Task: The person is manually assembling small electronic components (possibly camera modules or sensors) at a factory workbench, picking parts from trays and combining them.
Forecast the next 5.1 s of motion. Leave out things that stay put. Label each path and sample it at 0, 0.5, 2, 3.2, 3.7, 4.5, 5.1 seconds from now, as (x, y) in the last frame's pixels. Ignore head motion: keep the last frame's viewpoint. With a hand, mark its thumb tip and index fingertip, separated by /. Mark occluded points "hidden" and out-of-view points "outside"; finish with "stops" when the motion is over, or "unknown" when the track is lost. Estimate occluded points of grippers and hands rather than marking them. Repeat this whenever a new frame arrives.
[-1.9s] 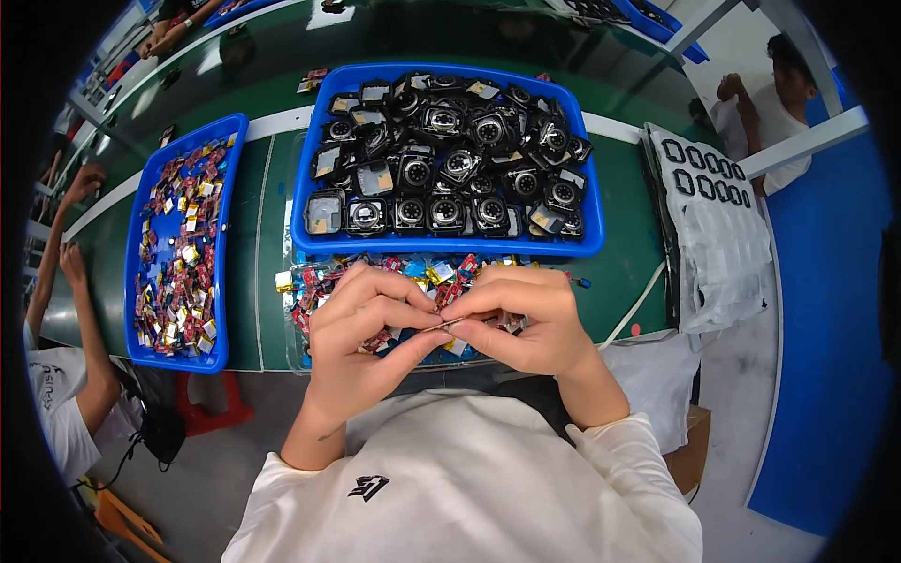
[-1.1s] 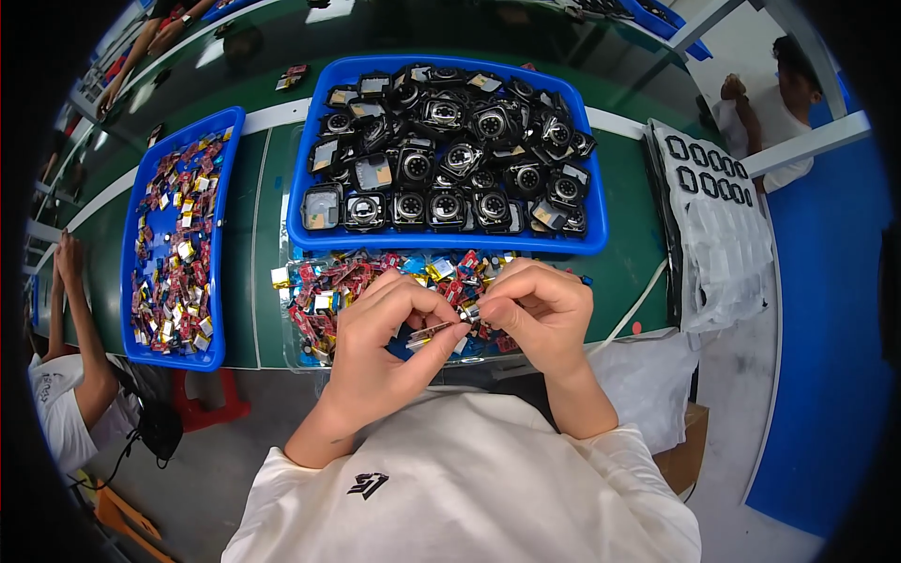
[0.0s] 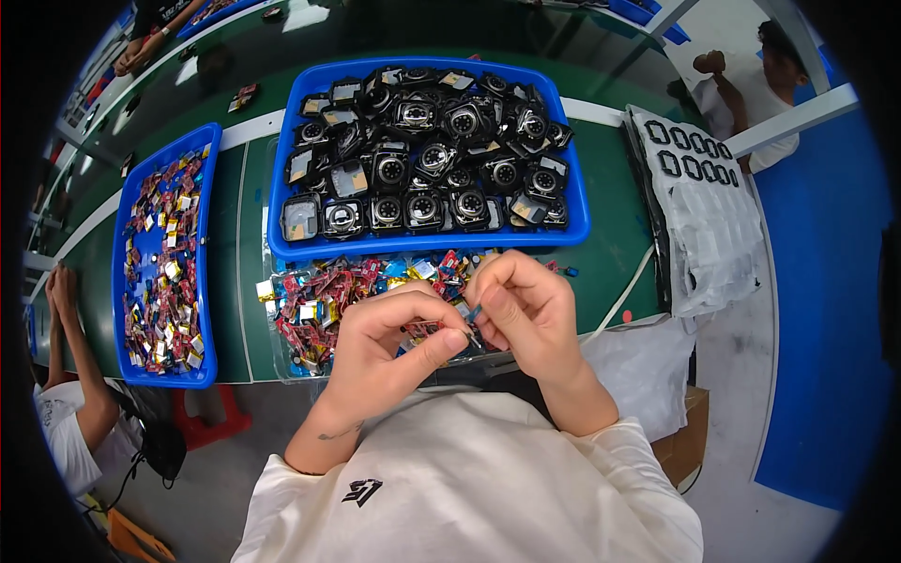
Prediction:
red circuit board with battery: (425, 331) (389, 326) (421, 315) (472, 297) (476, 297) (576, 70) (546, 73)
black smartwatch case: (527, 210) (526, 209) (467, 278) (495, 286) (491, 295) (581, 71) (548, 74)
left hand: (461, 338)/(461, 329) (436, 328)/(434, 322) (447, 293)/(445, 290) (442, 308)/(439, 297) (448, 308)/(443, 297) (458, 344)/(452, 316) (437, 324)/(422, 340)
right hand: (481, 299)/(476, 304) (538, 215)/(546, 176) (472, 287)/(465, 249) (486, 284)/(488, 262) (474, 301)/(485, 284) (587, 68)/(588, 73) (580, 134)/(574, 136)

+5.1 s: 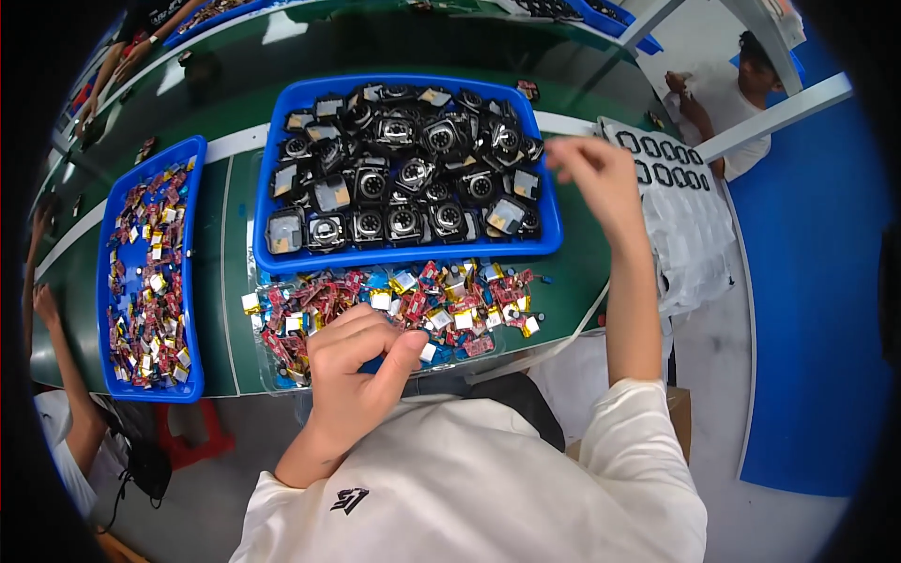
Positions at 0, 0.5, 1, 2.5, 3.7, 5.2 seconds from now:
red circuit board with battery: hidden (501, 301) (491, 293) (457, 334) (425, 357) (411, 364)
left hand: (422, 335)/(408, 351) (438, 334)/(425, 331) (438, 338)/(425, 334) (437, 343)/(446, 333) (445, 356)/(444, 349) (436, 360)/(434, 357)
right hand: (557, 150)/(551, 151) (498, 311)/(497, 285) (501, 301)/(508, 291) (460, 355)/(480, 330) (475, 345)/(502, 345) (517, 229)/(537, 228)

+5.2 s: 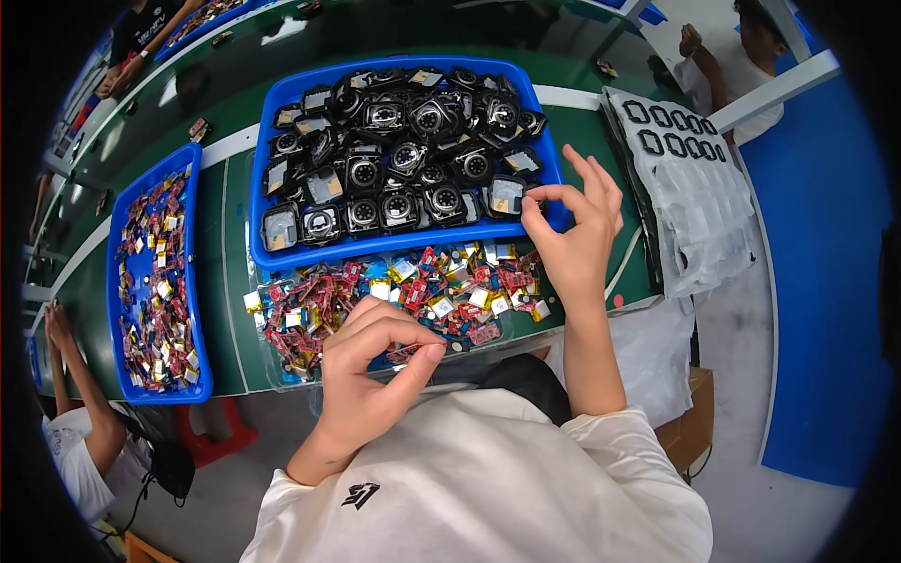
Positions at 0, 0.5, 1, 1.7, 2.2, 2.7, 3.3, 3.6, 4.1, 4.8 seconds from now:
red circuit board with battery: (408, 352) (399, 342) (385, 340) (393, 317) (397, 317) (432, 293) (443, 308) (443, 304) (445, 300) (453, 287)
black smartwatch case: (505, 196) (495, 197) (494, 209) (440, 299) (443, 300) (459, 287) (459, 296) (455, 300) (453, 297) (459, 282)
left hand: (435, 346)/(432, 343) (427, 339)/(424, 336) (415, 333)/(411, 326) (415, 306)/(413, 295) (417, 302)/(415, 296) (420, 307)/(413, 293) (431, 321)/(428, 307) (431, 317)/(413, 311) (446, 322)/(419, 316) (454, 328)/(437, 330)
right hand: (518, 204)/(540, 202) (506, 203)/(532, 205) (495, 215)/(510, 202) (447, 304)/(435, 272) (448, 297)/(438, 272) (465, 278)/(467, 264) (459, 303)/(473, 288) (453, 312)/(472, 294) (460, 298)/(459, 269) (474, 285)/(477, 257)

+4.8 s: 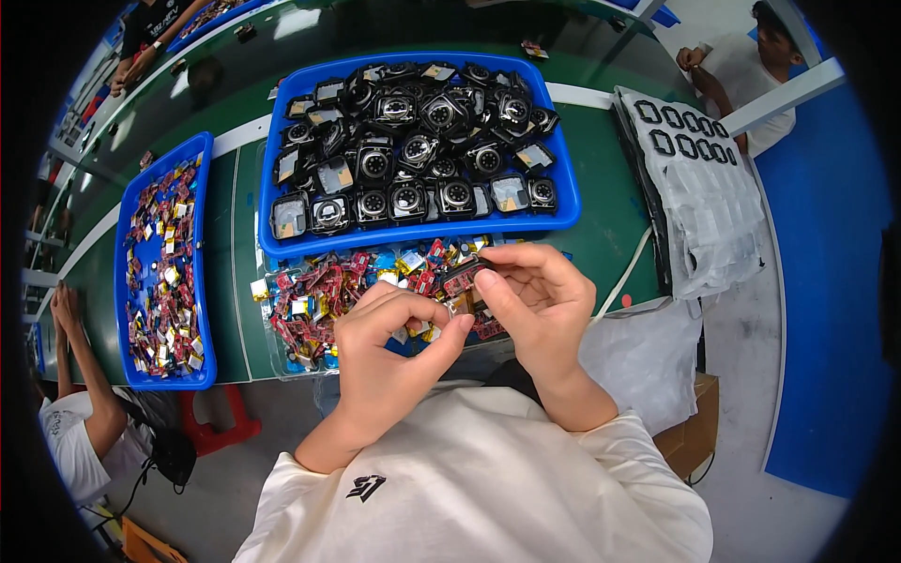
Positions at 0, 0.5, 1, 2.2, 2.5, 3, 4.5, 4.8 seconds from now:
red circuit board with battery: (460, 281) (465, 281) (453, 288) (624, 40) (629, 65) (617, 55) stops
black smartwatch case: (466, 276) (471, 276) (456, 283) (629, 43) (632, 68) (618, 59) stops
left hand: (460, 322)/(443, 323) (447, 317)/(426, 314) (446, 302)/(429, 283) (262, 310)/(258, 289) (264, 314)/(257, 295) (219, 332)/(207, 312) outside (168, 553)/(96, 489)
right hand: (481, 278)/(485, 250) (484, 281)/(495, 251) (472, 286)/(478, 256) (644, 64)/(636, 56) (638, 78)/(632, 73) (693, 30)/(692, 30) (842, 480)/(856, 443) (783, 561)/(780, 531)

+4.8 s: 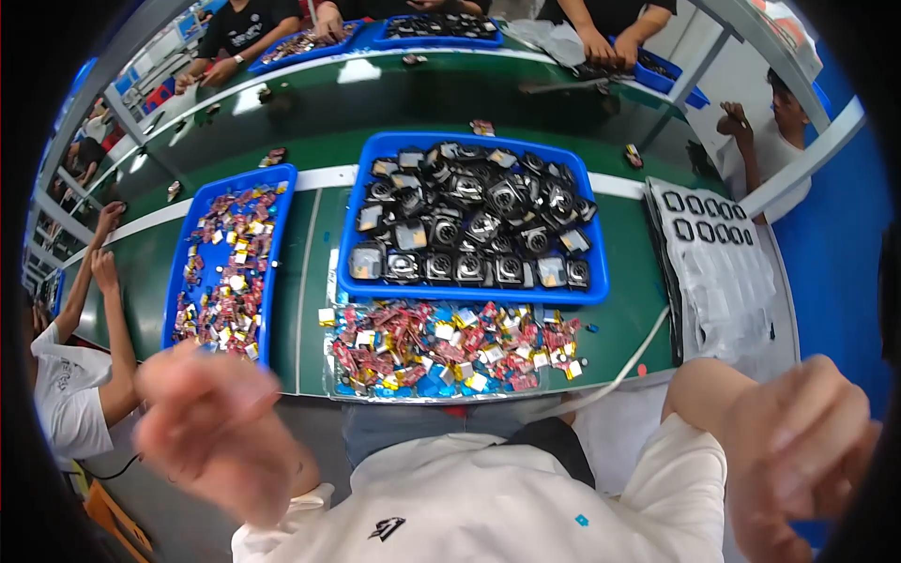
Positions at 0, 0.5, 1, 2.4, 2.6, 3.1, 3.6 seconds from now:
left hand: (211, 491)/(166, 407) (474, 434)/(485, 422) (482, 438)/(494, 430) (462, 343)/(469, 316) (474, 319)/(478, 279) (485, 328)/(485, 276) (488, 337)/(491, 304)
right hand: (777, 550)/(766, 515) (593, 528)/(577, 514) (581, 520)/(568, 516) (503, 317)/(513, 314) (503, 311)/(511, 303) (507, 309)/(509, 294) (517, 312)/(524, 286)

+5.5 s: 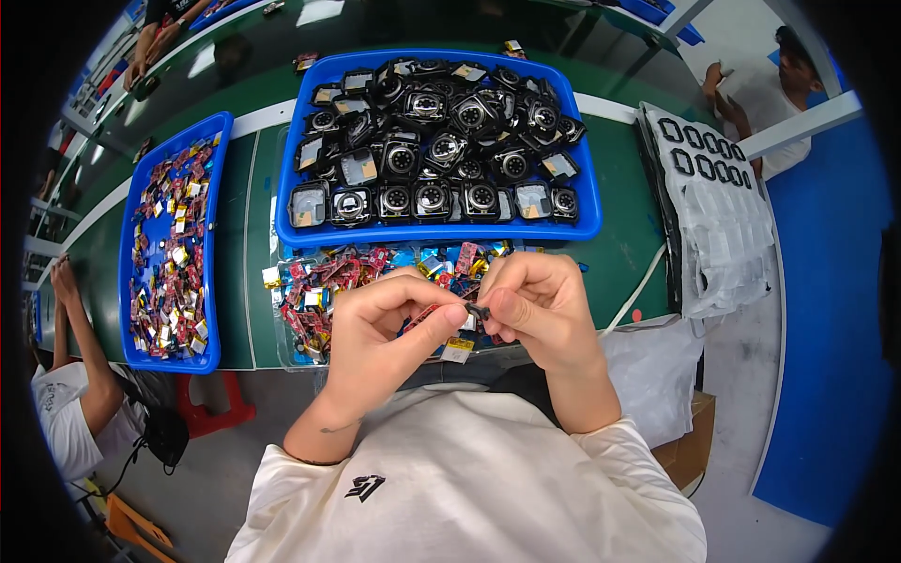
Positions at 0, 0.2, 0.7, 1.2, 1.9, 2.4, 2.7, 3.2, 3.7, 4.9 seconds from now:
red circuit board with battery: (439, 315) (441, 317) (423, 319) (411, 325) (409, 315) (408, 303) (409, 301) (416, 302) (454, 277) (485, 329)
black smartwatch case: (481, 200) (481, 200) (481, 200) (487, 208) (469, 280) (454, 276) (456, 276) (459, 278) (482, 268) (494, 319)
left hand: (458, 315)/(460, 303) (459, 317)/(460, 305) (440, 316)/(439, 309) (433, 319)/(433, 319) (444, 295)/(438, 294) (438, 283)/(434, 283) (440, 281)/(435, 279) (447, 285)/(441, 281) (444, 292)/(438, 284) (475, 332)/(466, 315)
right hand: (493, 297)/(490, 306) (492, 292)/(488, 308) (499, 283)/(506, 263) (487, 240)/(490, 197) (475, 263)/(467, 229) (462, 283)/(452, 239) (461, 282)/(453, 246) (465, 276)/(457, 253) (483, 264)/(491, 237) (504, 333)/(492, 320)

